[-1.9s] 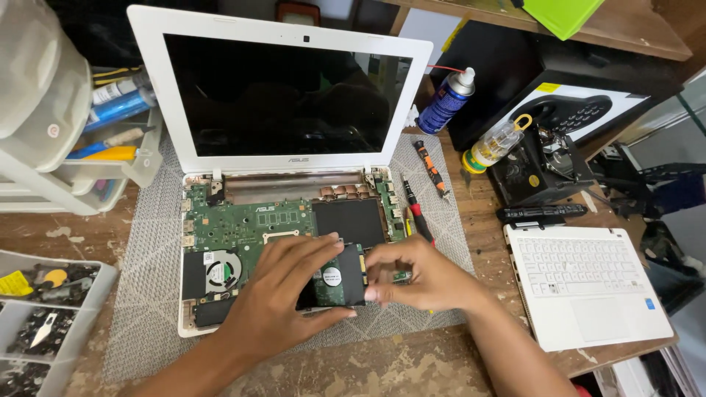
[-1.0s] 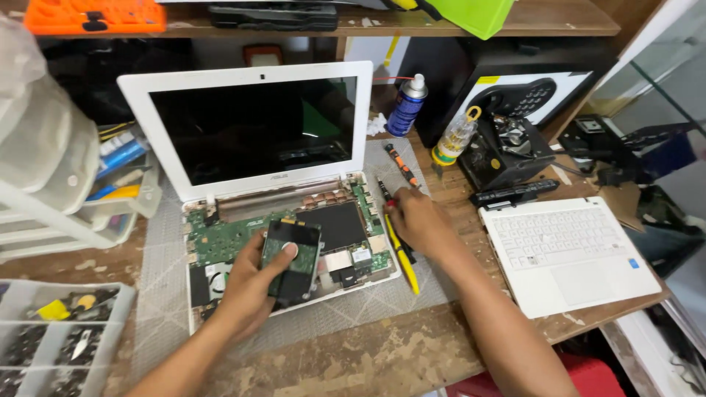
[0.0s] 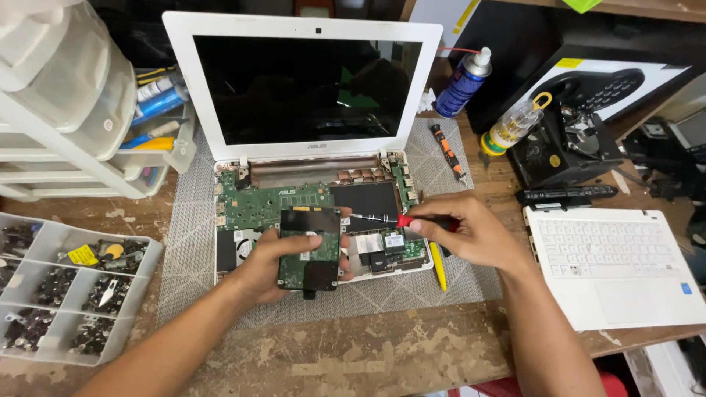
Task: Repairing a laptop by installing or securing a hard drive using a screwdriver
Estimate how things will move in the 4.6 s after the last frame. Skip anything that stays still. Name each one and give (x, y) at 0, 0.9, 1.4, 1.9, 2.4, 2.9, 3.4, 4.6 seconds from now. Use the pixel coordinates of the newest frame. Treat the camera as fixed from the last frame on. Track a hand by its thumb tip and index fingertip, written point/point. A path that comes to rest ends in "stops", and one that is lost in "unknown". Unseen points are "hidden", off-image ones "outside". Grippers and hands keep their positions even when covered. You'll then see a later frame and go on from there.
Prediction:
2.5-inch hard drive: (309, 249) (305, 256) (294, 253) (296, 241) (294, 246) (294, 249) (299, 246) (292, 246)
red and black screwdriver: (406, 221) (396, 240) (390, 234) (389, 231) (388, 227) (384, 231) (387, 226) (386, 225)
left hand: (328, 238)/(339, 219) (326, 257)/(328, 249) (322, 253)/(320, 239) (299, 237)/(300, 222) (320, 240)/(320, 230) (320, 243)/(318, 232) (308, 236)/(308, 226) (320, 230)/(318, 222)
right hand: (412, 228)/(400, 223) (400, 246)/(389, 252) (393, 243)/(382, 235) (390, 240)/(378, 230) (386, 236)/(386, 230) (386, 235)/(386, 237) (382, 235)/(386, 224) (389, 233)/(395, 228)

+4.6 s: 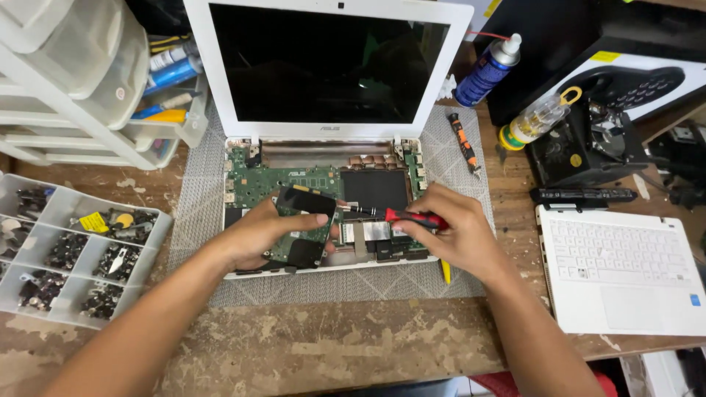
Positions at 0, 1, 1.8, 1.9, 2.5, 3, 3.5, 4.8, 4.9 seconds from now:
right hand: (397, 223)/(405, 219) (403, 219)/(408, 220) (409, 213)/(414, 227) (404, 214)/(408, 217) (399, 217)/(405, 201) (398, 217)/(400, 201) (406, 212)/(404, 214) (399, 219)/(403, 216) (401, 219)/(407, 206)

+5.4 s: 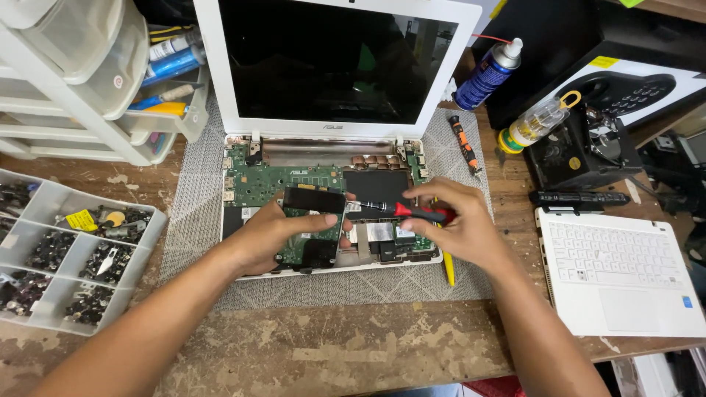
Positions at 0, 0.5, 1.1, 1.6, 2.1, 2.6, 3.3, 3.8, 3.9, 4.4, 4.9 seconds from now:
left hand: (343, 220)/(341, 207) (333, 223)/(328, 208) (337, 219)/(337, 205) (332, 218)/(326, 204) (331, 212)/(325, 204) (328, 206)/(322, 204) (328, 197)/(321, 203) (325, 192)/(316, 204) (323, 190)/(316, 204) (328, 201)/(313, 204) (326, 211)/(311, 205)
right hand: (400, 218)/(402, 200) (407, 215)/(403, 211) (405, 220)/(408, 206) (404, 218)/(408, 197) (402, 218)/(408, 209) (400, 218)/(406, 201) (403, 214)/(407, 213) (412, 207)/(416, 219) (411, 209)/(418, 221) (414, 213)/(416, 221) (406, 221)/(412, 221)

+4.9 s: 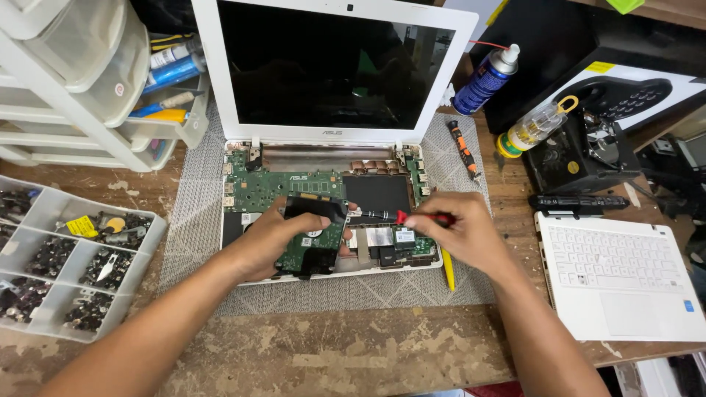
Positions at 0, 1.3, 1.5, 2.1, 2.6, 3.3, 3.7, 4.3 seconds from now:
right hand: (406, 226)/(412, 226) (408, 226)/(413, 216) (404, 228)/(407, 215) (408, 223)/(412, 222) (407, 227)/(415, 219) (406, 221)/(411, 221) (406, 226)/(413, 218) (417, 209)/(412, 220)

